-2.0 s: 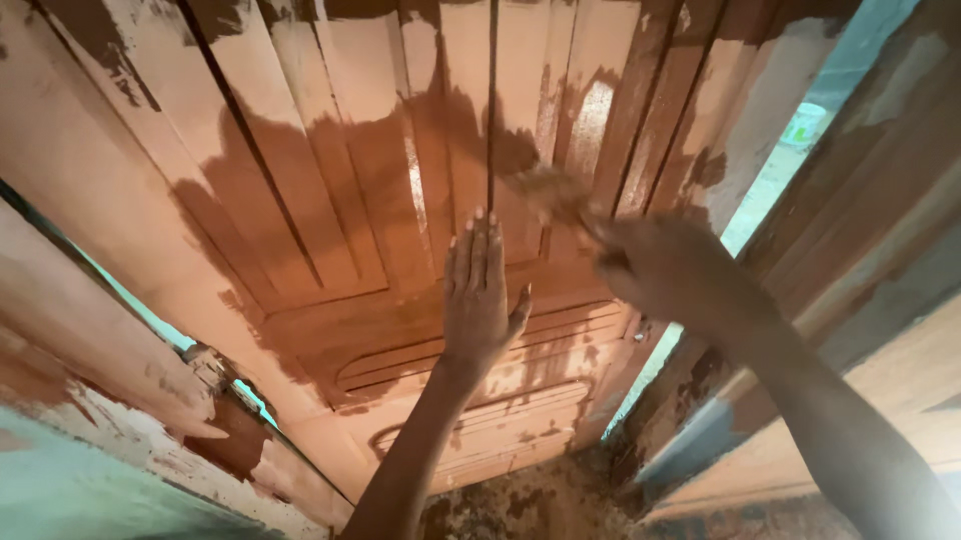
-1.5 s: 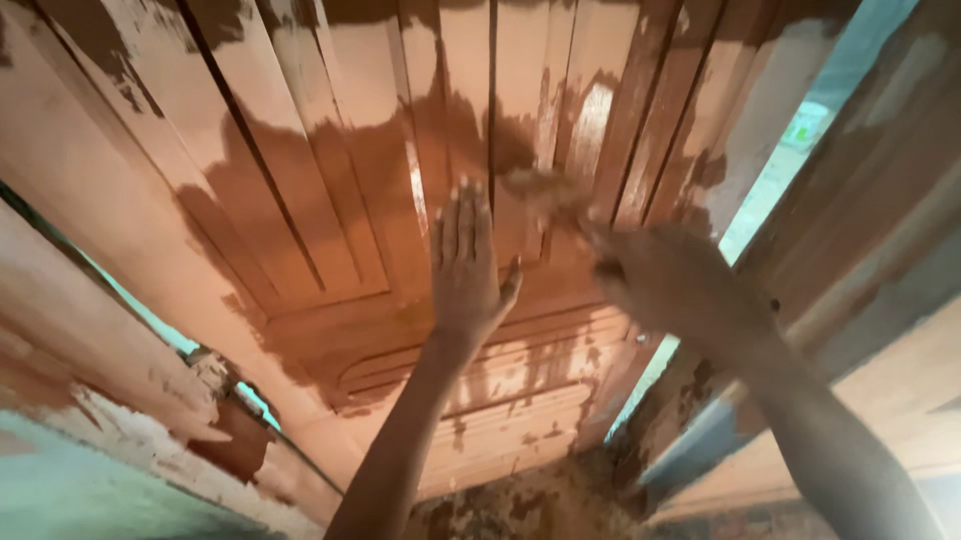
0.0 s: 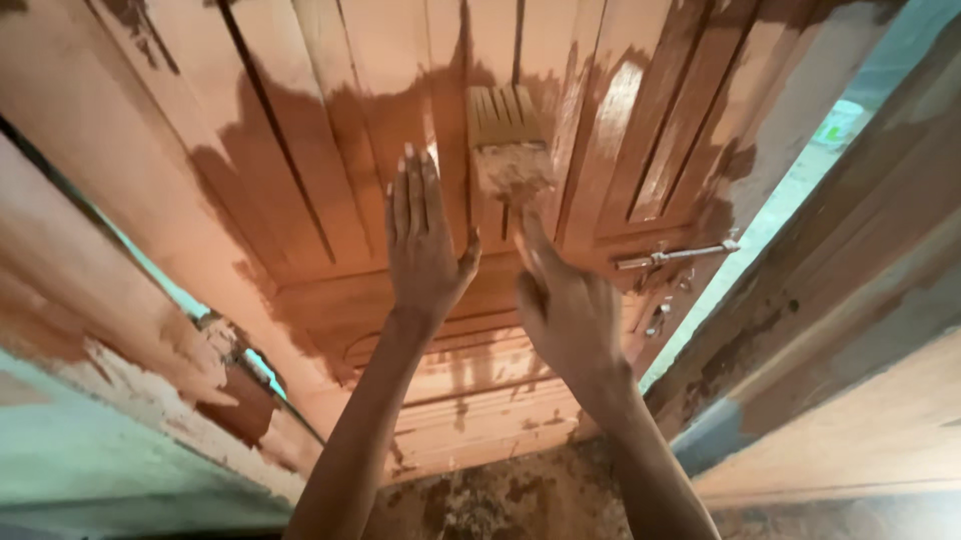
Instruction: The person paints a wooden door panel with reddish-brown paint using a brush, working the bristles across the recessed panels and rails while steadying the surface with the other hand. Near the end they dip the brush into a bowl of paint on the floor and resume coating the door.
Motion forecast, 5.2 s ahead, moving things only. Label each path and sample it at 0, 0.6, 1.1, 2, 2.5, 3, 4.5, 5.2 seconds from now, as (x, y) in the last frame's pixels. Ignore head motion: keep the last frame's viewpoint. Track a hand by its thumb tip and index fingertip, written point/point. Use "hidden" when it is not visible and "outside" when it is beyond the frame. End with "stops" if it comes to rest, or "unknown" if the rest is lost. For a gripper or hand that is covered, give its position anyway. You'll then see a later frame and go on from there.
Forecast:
wide paintbrush: (517, 172) (514, 183) (514, 202) (518, 312) (548, 102) (583, 167) (407, 273) (311, 137)
left hand: (473, 229)/(424, 162) (475, 223)/(428, 155) (498, 203)/(449, 144) (466, 243)/(442, 174) (467, 256)/(437, 192) (495, 254)/(477, 190) (366, 306)/(328, 250) (316, 325)/(270, 269)
right hand: (533, 279)/(535, 213) (527, 286)/(531, 220) (533, 286)/(531, 214) (527, 359)/(519, 315) (555, 213)/(562, 164) (587, 239)/(585, 215) (410, 347)/(411, 315) (332, 257)/(330, 199)

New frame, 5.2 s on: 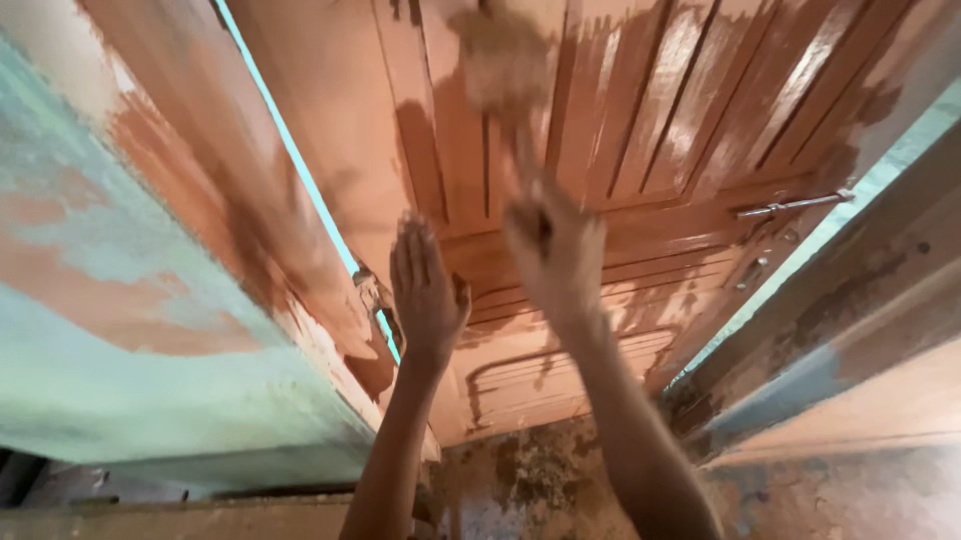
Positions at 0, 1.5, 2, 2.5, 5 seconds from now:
wide paintbrush: (509, 87) outside outside outside hidden
left hand: (454, 279)/(422, 225) outside outside outside (703, 527)/(698, 483)
right hand: (516, 205)/(523, 148) outside outside outside unknown

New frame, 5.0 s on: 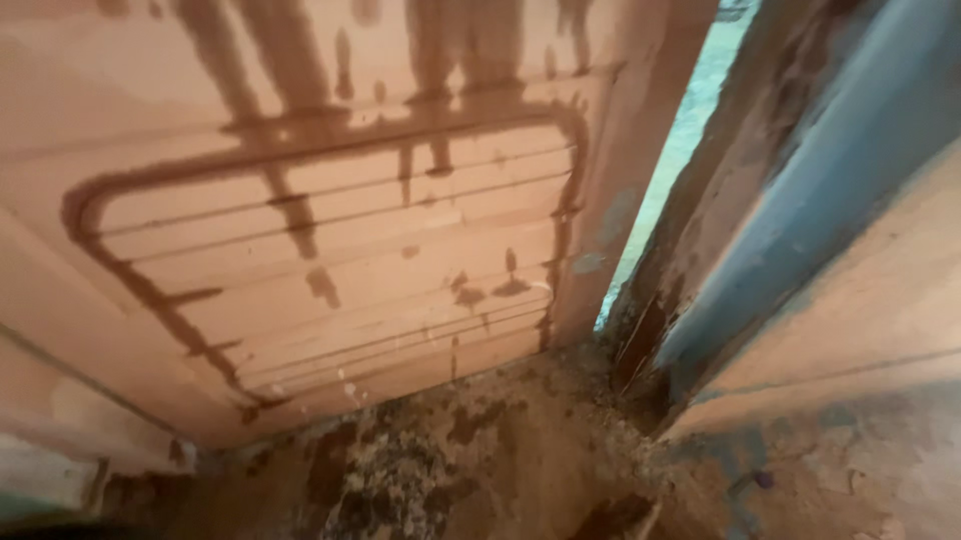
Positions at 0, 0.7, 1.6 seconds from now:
wide paintbrush: hidden (547, 347) (418, 353)
left hand: outside/(651, 460) (443, 398)/(392, 347) (401, 382)/(347, 344)

